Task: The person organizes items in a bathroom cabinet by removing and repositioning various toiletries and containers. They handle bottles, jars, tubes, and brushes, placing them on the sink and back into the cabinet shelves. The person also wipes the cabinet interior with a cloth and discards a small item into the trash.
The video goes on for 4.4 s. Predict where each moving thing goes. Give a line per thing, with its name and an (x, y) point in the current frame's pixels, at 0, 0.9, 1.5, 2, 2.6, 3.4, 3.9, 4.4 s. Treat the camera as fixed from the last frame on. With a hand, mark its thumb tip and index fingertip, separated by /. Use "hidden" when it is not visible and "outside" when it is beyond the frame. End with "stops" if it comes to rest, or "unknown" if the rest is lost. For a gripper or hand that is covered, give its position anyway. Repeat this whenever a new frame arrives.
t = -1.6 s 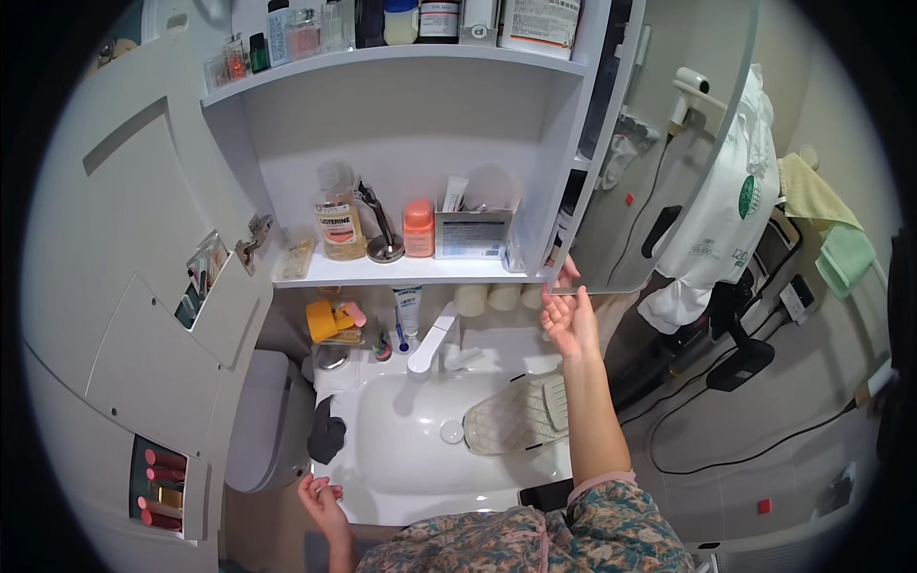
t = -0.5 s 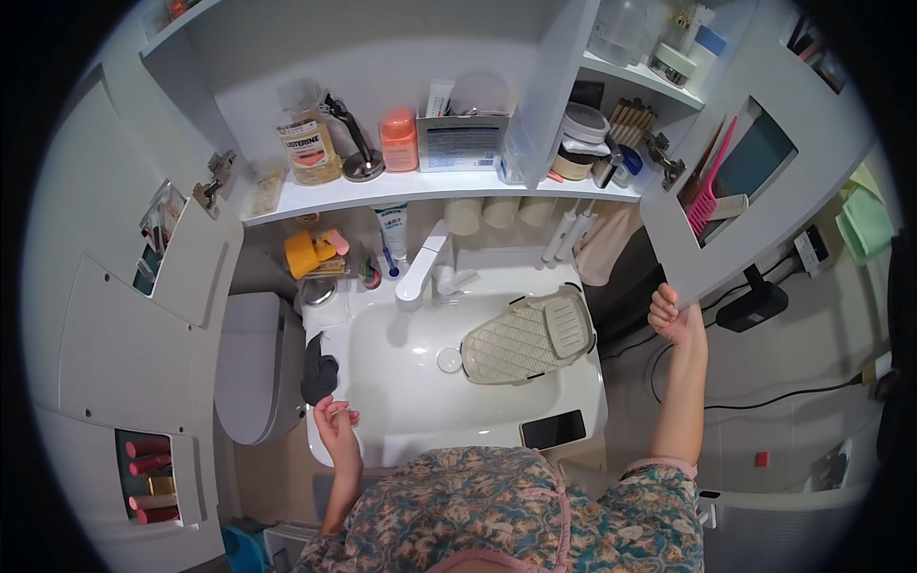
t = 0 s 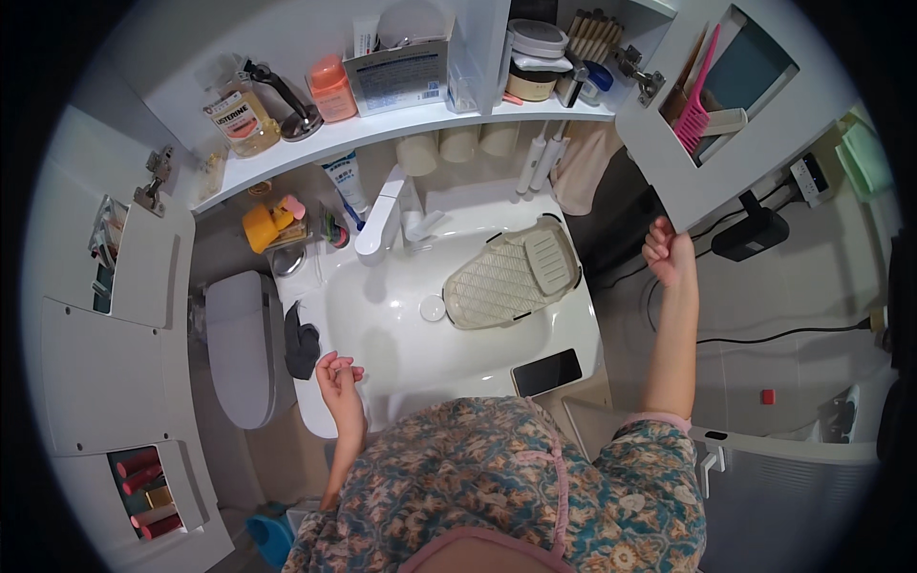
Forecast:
narrow mirrored cabinet door: (767, 79) (767, 38) stops
left hand: (344, 364)/(336, 354) (354, 365)/(351, 357) (348, 369)/(345, 361) (355, 364)/(352, 356) (356, 368)/(354, 361) (361, 369)/(359, 363) (359, 344)/(355, 333) (362, 362)/(357, 353)
right hand: (669, 212)/(658, 224) (602, 295)/(595, 300) (562, 238)/(575, 255) (559, 296)/(548, 258) (577, 267)/(563, 265) (576, 257)/(566, 245) (559, 159)/(550, 128) outside

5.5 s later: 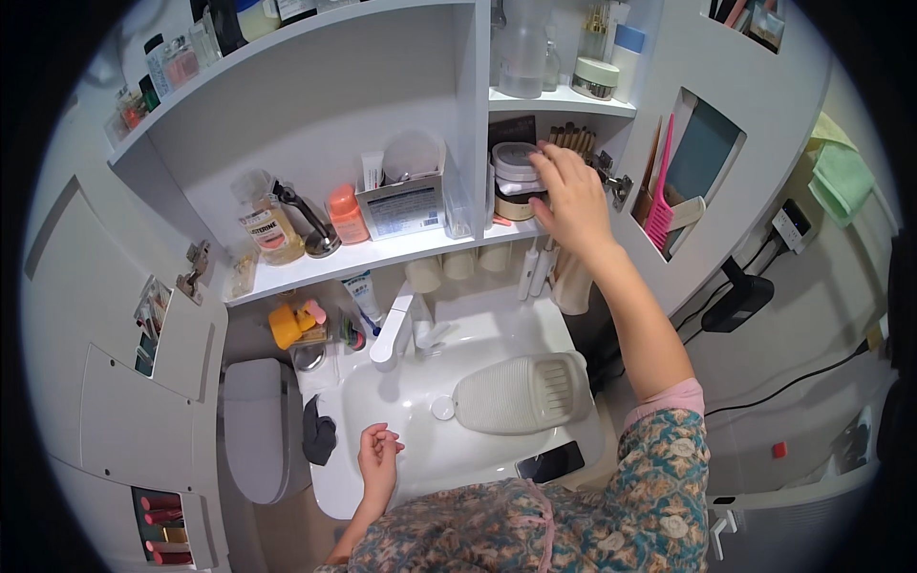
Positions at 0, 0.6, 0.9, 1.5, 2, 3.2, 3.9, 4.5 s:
silver and white foil packets: hidden hidden hidden hidden (486, 165) (494, 172) (497, 153) (546, 162)
left hand: (388, 438)/(384, 427) (374, 446)/(369, 436) (370, 453)/(365, 444) (371, 453)/(367, 445) (373, 449)/(369, 441) (539, 201)/(527, 176) (535, 219)/(529, 193) (529, 229)/(513, 193)
right hand: (541, 199)/(537, 157) (490, 165)/(498, 147) (495, 170)/(487, 167) (500, 153)/(492, 157) (495, 141)/(488, 149) (503, 135)/(494, 137) (514, 119)/(502, 115) (584, 169)/(579, 157)

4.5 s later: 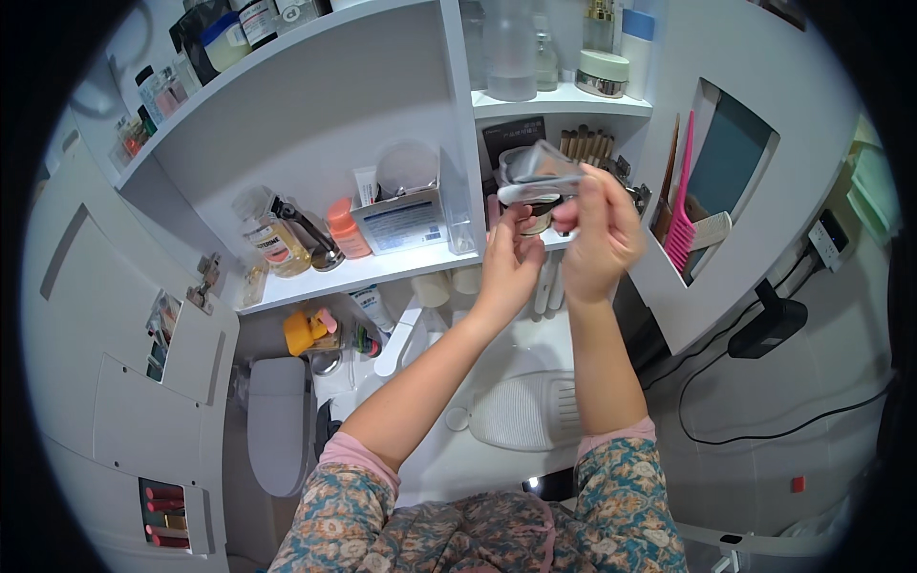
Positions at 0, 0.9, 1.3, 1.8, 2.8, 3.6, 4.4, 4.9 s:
silver and white foil packets: (542, 172) (368, 436) (341, 466) (322, 475) (325, 496) (333, 498) (335, 512) (334, 509)
slim pale pink tube: hidden (501, 213) (512, 216) (416, 408) (353, 484) (357, 497) (362, 505) (359, 493)
left hand: (538, 242)/(520, 203) (397, 450)/(387, 440) (373, 473)/(371, 470) (351, 474)/(349, 474) (350, 492)/(337, 483) (360, 501)/(337, 483) (355, 517)/(349, 511) (348, 515)/(344, 507)
right hand: (586, 179)/(581, 165) (515, 197)/(508, 180) (505, 194)/(512, 184) (430, 387)/(430, 386) (354, 487)/(352, 481) (361, 502)/(358, 493) (367, 504)/(360, 501) (366, 495)/(358, 490)

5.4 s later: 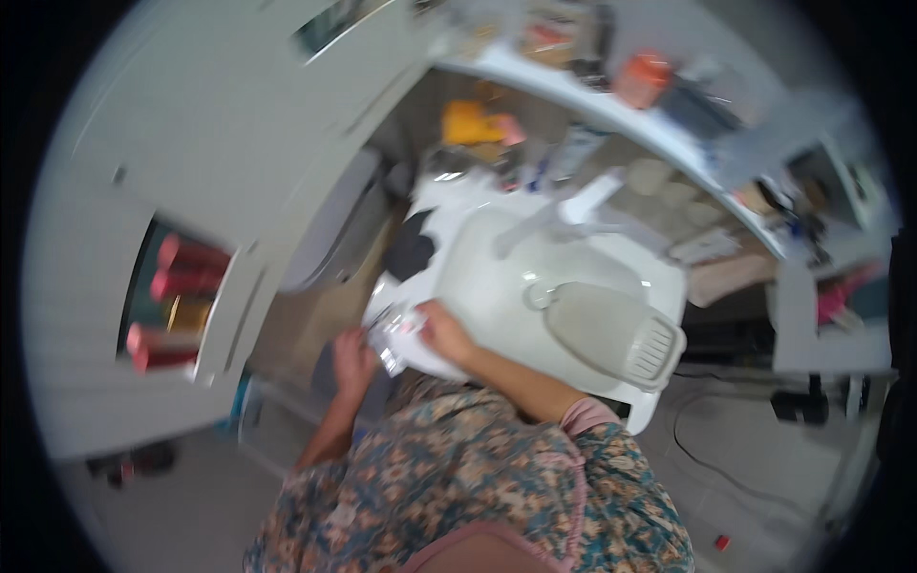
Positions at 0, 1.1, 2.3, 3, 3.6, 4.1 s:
small coral pink item: hidden (733, 199) (495, 52) (488, 46) stops
round clear-lidded compact: (784, 171) (784, 171) (784, 171) (781, 162) (768, 151) (764, 145)
white square case: (772, 182) (772, 182) (772, 182) (766, 173) (755, 163) (757, 156)
left hand: (364, 350)/(361, 331) (465, 353)/(466, 344) (486, 68)/(482, 62) (502, 101)/(499, 86) (707, 283)/(725, 264) (753, 212)/(745, 158)
right hand: (423, 328)/(417, 308) (731, 211)/(737, 207) (580, 309)/(582, 291) (759, 187)/(792, 165) (757, 178)/(778, 150) (765, 175)/(777, 143)

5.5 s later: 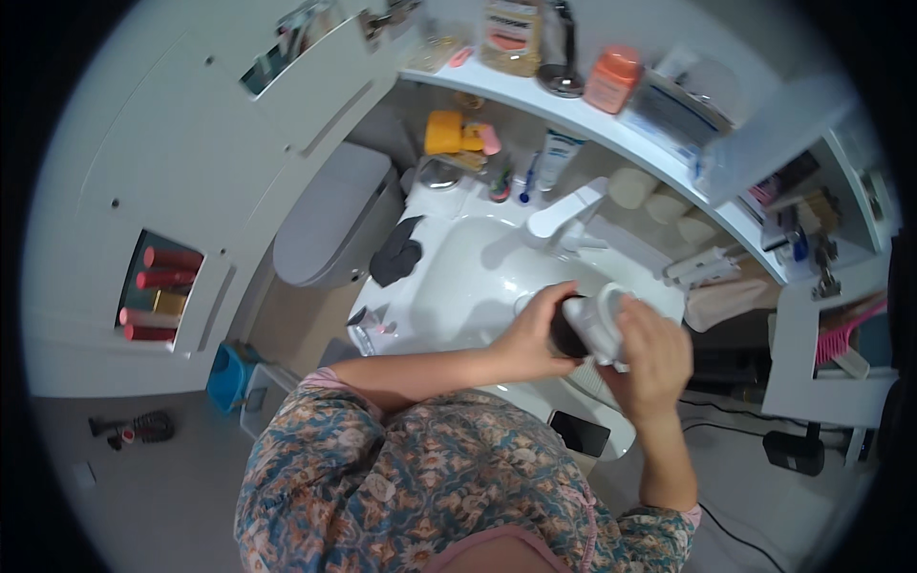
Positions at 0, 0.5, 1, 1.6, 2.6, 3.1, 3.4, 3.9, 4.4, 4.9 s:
beige jar with brown lid: (569, 328) (367, 251) (416, 235) (399, 245) (401, 252) stops
round clear-lidded compact: (610, 321) (444, 296) (446, 287) (405, 227) (399, 229) (405, 249) hidden hidden hidden hidden
white square case: (589, 325) (456, 285) (457, 277) (407, 236) (410, 246) (394, 227) (398, 235) stops
purple and pink sachets: (781, 180) (781, 180) (781, 180) (781, 180) (781, 180) (781, 180) (781, 180) (781, 180) (781, 180) (766, 169)
left hand: (574, 360)/(572, 282) (375, 269)/(360, 217) (423, 254)/(414, 214) (415, 263)/(399, 216) (404, 264)/(394, 210) (395, 251)/(386, 211) (400, 260)/(392, 214) (378, 264)/(356, 210) (376, 265)/(346, 208) (373, 290)/(339, 233)
right hand: (606, 344)/(626, 314) (464, 314)/(465, 276) (463, 304)/(467, 271) (419, 253)/(411, 220) (404, 252)/(413, 224) (402, 266)/(420, 219) (426, 275)/(453, 221) (451, 259)/(458, 229) (780, 190)/(783, 181) (759, 173)/(762, 165)

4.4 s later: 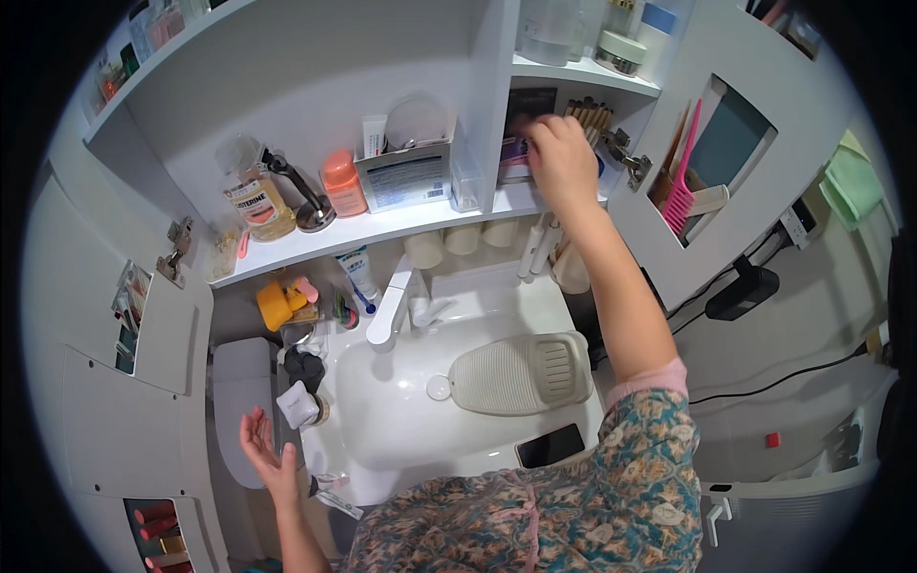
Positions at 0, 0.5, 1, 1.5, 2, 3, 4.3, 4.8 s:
purple and pink sachets: (523, 136) (521, 134) (521, 134) (523, 133) (561, 281) (372, 488) (256, 494) (212, 379)
left hand: (289, 444)/(244, 414) (299, 463)/(250, 436) (305, 457)/(256, 427) (311, 461)/(265, 428) (353, 453)/(335, 417) (365, 507)/(369, 498) outside (265, 553)/(267, 552)
right hand: (534, 143)/(531, 134) (517, 142)/(515, 133) (521, 115)/(514, 100) (538, 111)/(534, 97) (621, 298)/(633, 276) (374, 495)/(374, 493) (255, 498)/(253, 495) (206, 386)/(208, 383)

